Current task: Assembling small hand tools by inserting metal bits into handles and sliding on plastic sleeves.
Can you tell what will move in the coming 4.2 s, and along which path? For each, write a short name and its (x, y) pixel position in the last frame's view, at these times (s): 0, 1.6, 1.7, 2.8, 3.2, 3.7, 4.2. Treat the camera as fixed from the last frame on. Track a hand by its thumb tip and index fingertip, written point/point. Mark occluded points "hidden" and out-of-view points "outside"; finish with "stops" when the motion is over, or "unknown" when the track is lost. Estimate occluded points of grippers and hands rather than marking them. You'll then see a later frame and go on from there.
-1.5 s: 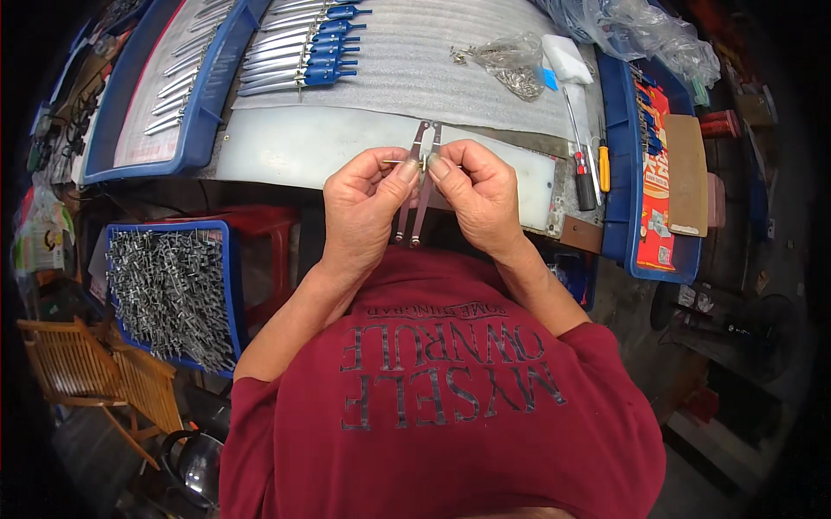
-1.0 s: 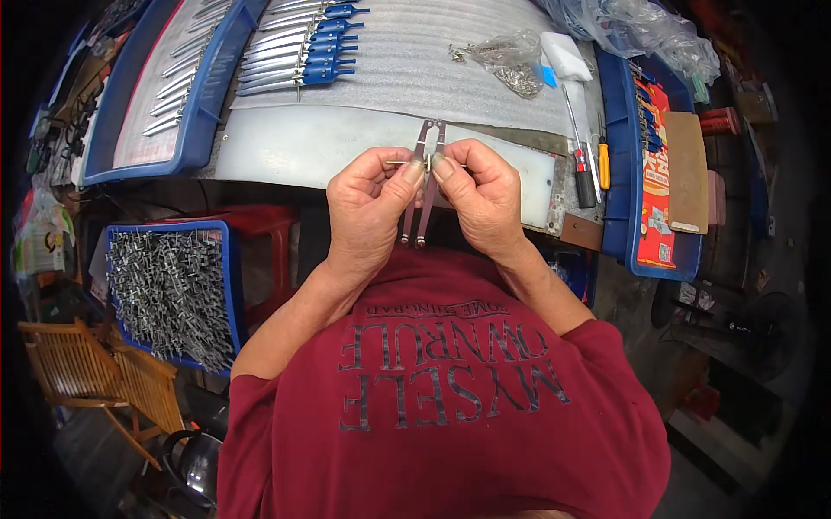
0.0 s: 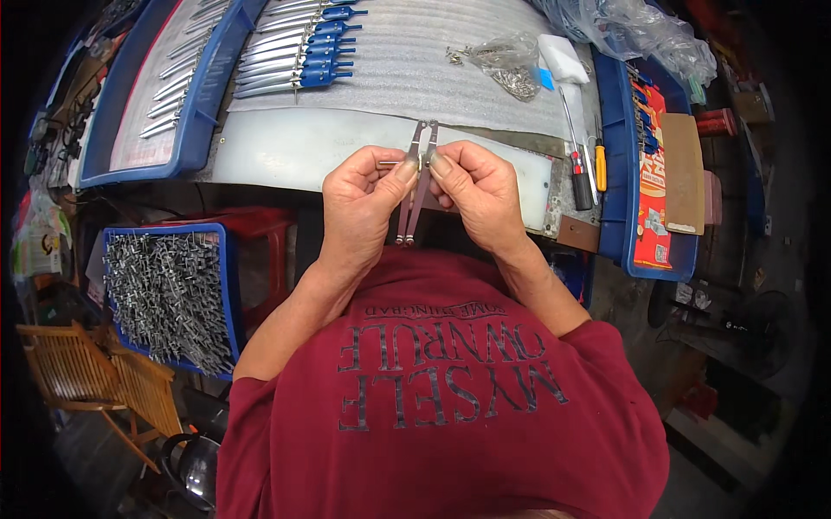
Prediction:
left hand: (410, 166)/(412, 159) (411, 172)/(414, 170) (411, 171)/(414, 170) (413, 170)/(414, 167) (410, 170)/(414, 168) (414, 167)/(419, 166) (419, 177)/(425, 177)
right hand: (434, 160)/(423, 163) (433, 164)/(429, 173) (433, 165)/(428, 173) (439, 157)/(429, 166) (429, 168)/(431, 182) (433, 166)/(436, 181) (448, 148)/(442, 164)

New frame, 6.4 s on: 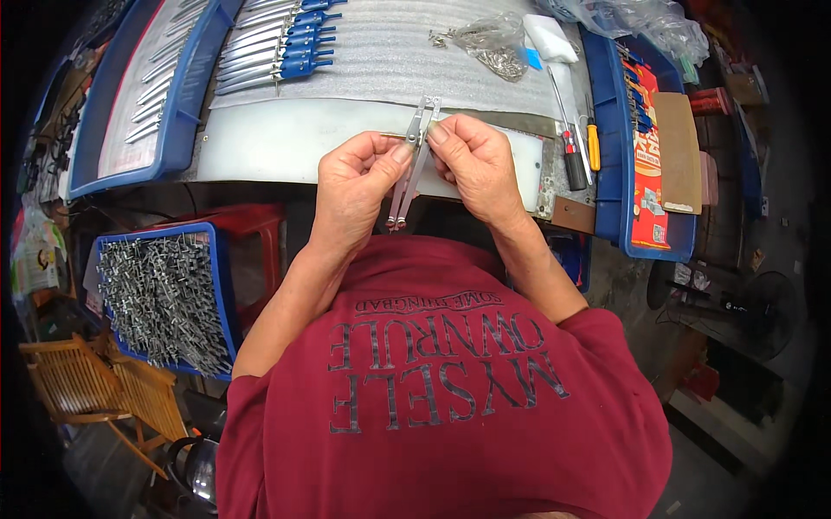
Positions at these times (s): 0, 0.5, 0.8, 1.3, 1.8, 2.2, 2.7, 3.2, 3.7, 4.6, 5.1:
left hand: (404, 151)/(411, 147) (406, 154)/(412, 154) (408, 159)/(416, 157) (405, 159)/(412, 155) (406, 163)/(413, 155) (411, 165)/(419, 159) (408, 162)/(415, 156) (407, 165)/(415, 159) (411, 170)/(415, 164) (412, 167)/(417, 165) (413, 157)/(417, 152)

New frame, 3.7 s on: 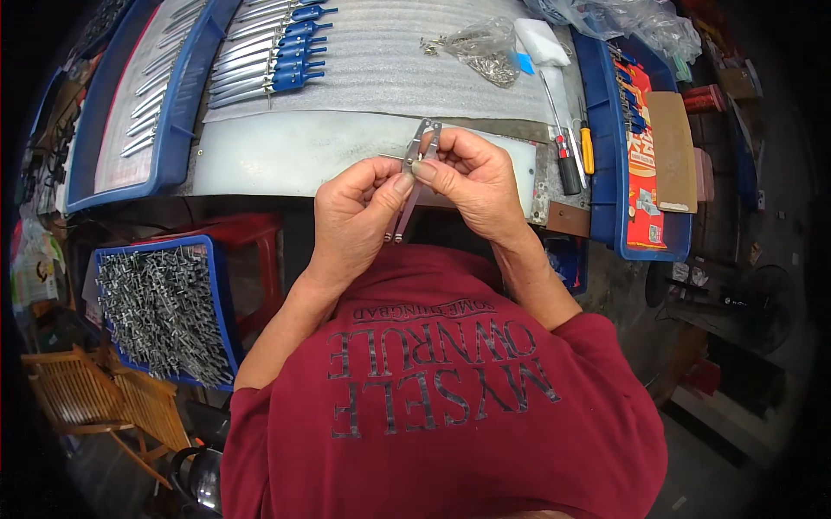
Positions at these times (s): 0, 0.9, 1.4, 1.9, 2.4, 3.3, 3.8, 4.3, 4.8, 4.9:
left hand: (405, 181)/(409, 174) (407, 178)/(411, 175) (407, 167)/(411, 162) (408, 163)/(412, 162) (410, 172)/(411, 168) (406, 169)/(407, 163) (408, 170)/(409, 167) (408, 173)/(410, 168) (409, 180)/(412, 178) (408, 181)/(412, 179)
right hand: (420, 167)/(416, 152) (422, 146)/(416, 144) (417, 136)/(413, 135) (417, 132)/(413, 132) (415, 138)/(411, 139) (417, 143)/(411, 153) (418, 139)/(416, 156) (410, 148)/(417, 166) (413, 151)/(418, 168) (412, 156)/(417, 170)

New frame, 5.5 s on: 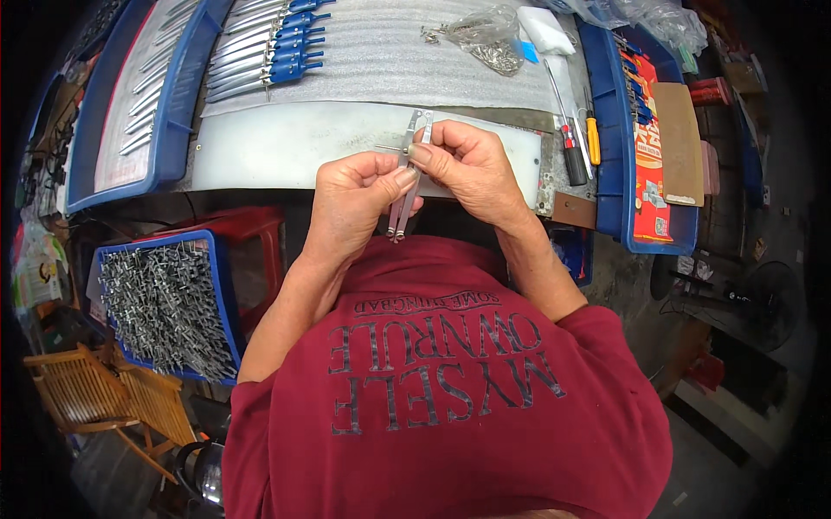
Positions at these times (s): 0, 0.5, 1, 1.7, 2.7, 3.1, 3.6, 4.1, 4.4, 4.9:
silver metal compass legs with cross screw: (408, 170) (407, 167) (406, 171) (407, 176) (407, 175) (413, 180) stops
left hand: (410, 171)/(412, 172) (407, 168)/(413, 169) (398, 156)/(408, 157) (399, 159)/(409, 161) (396, 159)/(404, 156) (402, 166)/(410, 164) stops
right hand: (415, 151)/(413, 154) (421, 150)/(422, 162) (417, 153)/(418, 159) (417, 158)/(417, 164) (418, 156)/(421, 162) (422, 145)/(422, 143) (428, 133)/(425, 136) (431, 133)/(432, 140) (433, 133)/(432, 139) (448, 123)/(432, 138)

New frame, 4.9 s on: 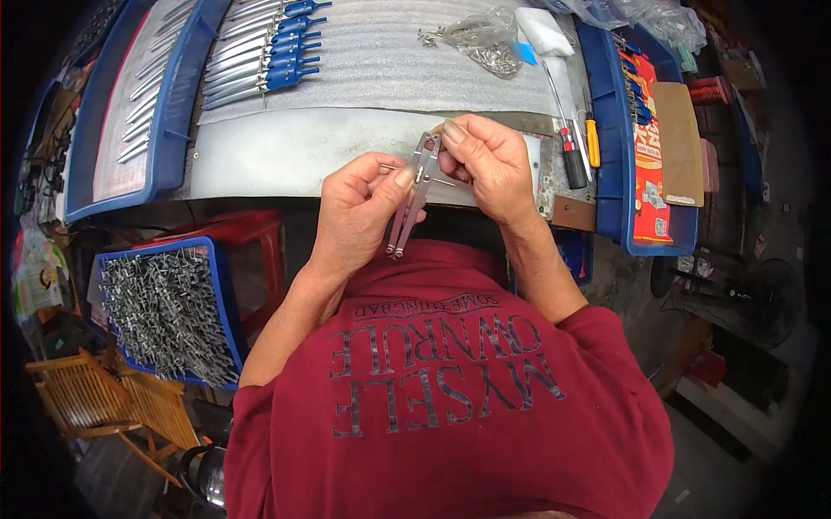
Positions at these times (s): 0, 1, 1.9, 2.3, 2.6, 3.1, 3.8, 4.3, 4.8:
silver metal compass legs with cross screw: (415, 189) (416, 149) (407, 168) (408, 169) (412, 173) (409, 164) (400, 159) stops
left hand: (405, 173)/(412, 170) (412, 169)/(407, 143) (383, 175)/(421, 181) (380, 175)/(421, 182) (384, 178)/(425, 188) (416, 180)/(411, 162) (398, 170)/(393, 149) stops
right hand: (446, 129)/(430, 144) (448, 114)/(449, 128) (451, 114)/(430, 128) (448, 120)/(430, 131) (437, 125)/(430, 133) (438, 128)/(438, 137) (453, 118)/(438, 135) (451, 127)/(442, 142) (441, 134)/(445, 145)

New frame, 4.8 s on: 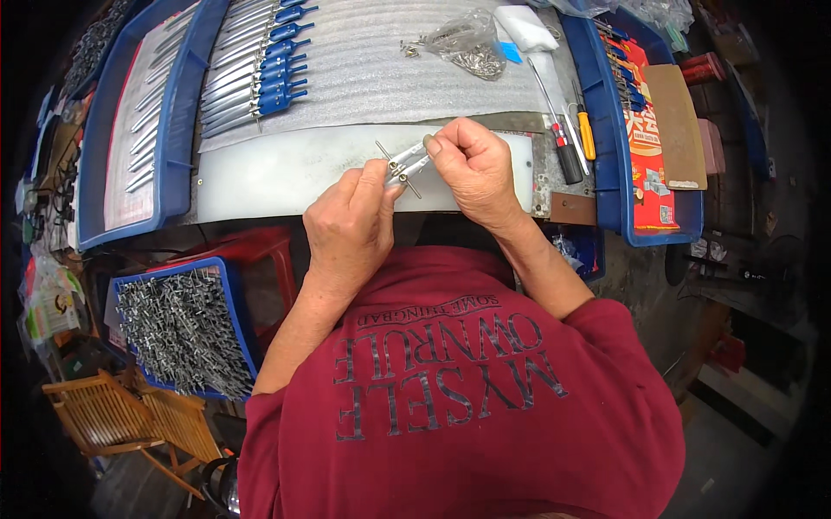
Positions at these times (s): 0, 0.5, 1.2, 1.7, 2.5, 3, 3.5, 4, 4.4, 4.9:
silver metal compass legs with cross screw: (393, 173) (392, 174) (397, 156) (382, 137) (386, 149) (388, 145) (389, 139) (375, 152) (389, 167) (397, 178)
blue plastic compass cap: hidden hidden hidden hidden hidden hidden outside (497, 57) (474, 119) (470, 148)
left hand: (394, 186)/(386, 165) (393, 189)/(383, 167) (387, 171)/(387, 147) (375, 152)/(377, 131) (377, 165)/(377, 141) (380, 159)/(377, 140) (382, 155)/(379, 133) (376, 165)/(367, 141) (386, 180)/(377, 156) (395, 189)/(389, 168)
right hand: (428, 143)/(435, 154) (440, 134)/(433, 149) (428, 132)/(433, 146) outside outside outside outside (526, 42)/(512, 44) (504, 98)/(487, 98) (497, 131)/(482, 128)

